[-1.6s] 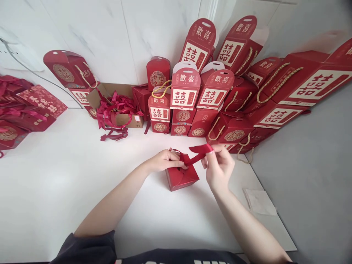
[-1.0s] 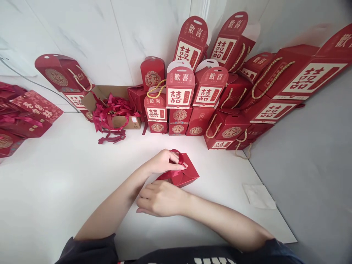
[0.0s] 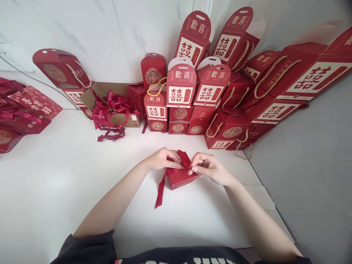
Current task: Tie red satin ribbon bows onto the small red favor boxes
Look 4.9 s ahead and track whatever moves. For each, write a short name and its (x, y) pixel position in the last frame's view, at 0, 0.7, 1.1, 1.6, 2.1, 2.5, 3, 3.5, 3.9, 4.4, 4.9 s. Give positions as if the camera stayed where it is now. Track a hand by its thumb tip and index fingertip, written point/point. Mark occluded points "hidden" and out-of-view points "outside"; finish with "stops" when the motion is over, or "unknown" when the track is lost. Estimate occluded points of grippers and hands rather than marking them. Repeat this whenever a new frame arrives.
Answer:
left hand: (182, 169)/(183, 167) (179, 167)/(181, 169) (176, 162)/(176, 165) (176, 165)/(178, 167) stops
right hand: (192, 168)/(193, 168) (193, 158)/(187, 158) (183, 161)/(177, 162) (185, 159)/(180, 159) (186, 160)/(182, 160) (187, 160)/(183, 159) (187, 162)/(178, 159) (188, 161)/(179, 156) (189, 159)/(182, 149) (187, 163)/(184, 155) (188, 163)/(184, 156)

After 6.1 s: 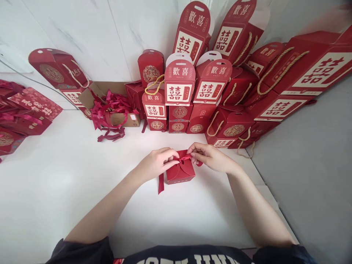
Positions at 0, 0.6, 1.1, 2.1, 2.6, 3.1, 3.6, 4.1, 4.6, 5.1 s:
red satin ribbon: (182, 159) (179, 163) (177, 166) (179, 167) (178, 161) (173, 161) stops
left hand: (177, 162)/(178, 162) (170, 166)/(161, 169) (168, 168)/(162, 171) (167, 172)/(170, 175) (174, 163)/(177, 163) (177, 166)/(181, 159) (178, 159)/(177, 159) (179, 154)/(175, 157) (178, 153)/(173, 158) (178, 153)/(172, 159)
right hand: (191, 155)/(190, 157) (196, 160)/(198, 167) (190, 165)/(193, 168) (192, 167)/(192, 169) (189, 160)/(184, 162) (179, 161)/(168, 157) (179, 153)/(177, 157) (182, 152)/(183, 156) (180, 151)/(180, 154) (179, 157)/(178, 158)

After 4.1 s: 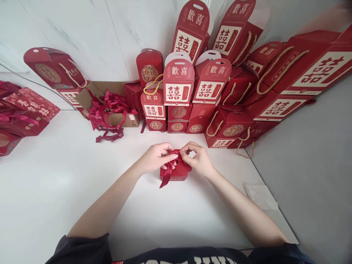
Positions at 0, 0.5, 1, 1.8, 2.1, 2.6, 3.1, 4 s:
left hand: (179, 155)/(175, 158) (178, 153)/(173, 159) (177, 154)/(172, 160) (170, 160)/(175, 157) (170, 157)/(172, 159) (169, 157)/(167, 158) (170, 158)/(167, 162) (158, 165)/(152, 163)
right hand: (181, 152)/(182, 157) (179, 151)/(180, 155) (179, 157)/(178, 159) (179, 161)/(176, 161) (178, 158)/(175, 158) (175, 159)/(173, 157) (178, 158)/(176, 159) (182, 153)/(178, 150)

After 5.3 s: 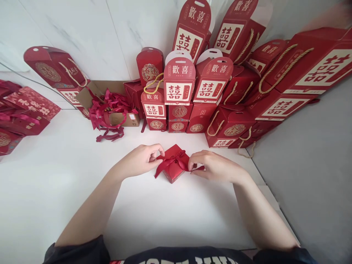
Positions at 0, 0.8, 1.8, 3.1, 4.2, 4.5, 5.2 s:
left hand: (162, 161)/(162, 160) (170, 159)/(165, 161) (163, 160)/(168, 163) (161, 159)/(168, 158) (175, 165)/(159, 162) (173, 167)/(159, 163) (174, 169)/(157, 163)
right hand: (193, 171)/(193, 174) (190, 163)/(185, 158) (189, 164)/(185, 161) (187, 162)/(185, 161) (178, 162)/(180, 158) (183, 157)/(182, 159) (183, 155)/(190, 168)

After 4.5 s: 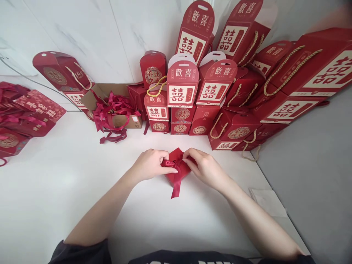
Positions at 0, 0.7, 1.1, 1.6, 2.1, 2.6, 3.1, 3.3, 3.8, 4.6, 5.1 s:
red satin ribbon: (177, 166) (177, 165) (176, 164) (178, 168) (178, 169) (177, 169) (176, 169) (176, 168) (176, 170) (173, 173) (173, 173)
left hand: (176, 170)/(161, 166) (177, 172)/(159, 166) (171, 158)/(157, 163) (178, 175)/(163, 170) (178, 176)/(162, 171) (175, 173)/(162, 171) (166, 166)/(161, 171) (168, 168)/(161, 172) (173, 168)/(157, 169) (182, 176)/(163, 172) (181, 178)/(163, 171)
right hand: (186, 160)/(185, 162) (186, 158)/(193, 171) (194, 176)/(201, 188) (191, 154)/(186, 155) (183, 163)/(188, 169) (186, 162)/(189, 168) (186, 162)/(189, 167) (189, 153)/(190, 155) (185, 181)/(193, 188) (189, 186)/(194, 193) (185, 170)/(184, 172)

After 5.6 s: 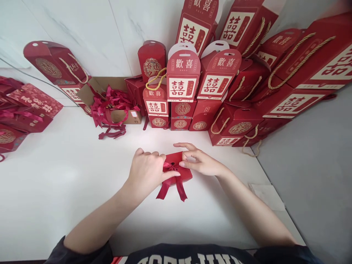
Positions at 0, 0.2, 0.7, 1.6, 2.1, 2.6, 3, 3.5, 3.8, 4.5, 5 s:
small red favor box: (177, 169) (175, 168) (175, 167) (171, 169) (167, 169) (178, 173) (177, 168) (178, 167) (176, 168) (178, 169) (177, 164)
red satin ribbon: (172, 168) (171, 168) (172, 165) (168, 166) (165, 168) (176, 167) (171, 168) (179, 163) (177, 165) (177, 165) (176, 161)
left hand: (181, 174)/(160, 169) (178, 172)/(157, 169) (168, 166)/(157, 167) (169, 157)/(153, 161) (172, 164)/(153, 163) (169, 173)/(164, 170) (172, 161)/(165, 166) (177, 162)/(162, 163) (179, 158)/(162, 163) (183, 172)/(166, 163) (174, 165)/(167, 165)
right hand: (180, 164)/(186, 168) (181, 164)/(187, 168) (181, 162)/(186, 168) (187, 181)/(192, 183) (208, 216)/(195, 213) outside (171, 182)/(165, 174) (181, 186)/(175, 186) (180, 189)/(177, 190) (192, 186)/(187, 188) (196, 157)/(191, 154)

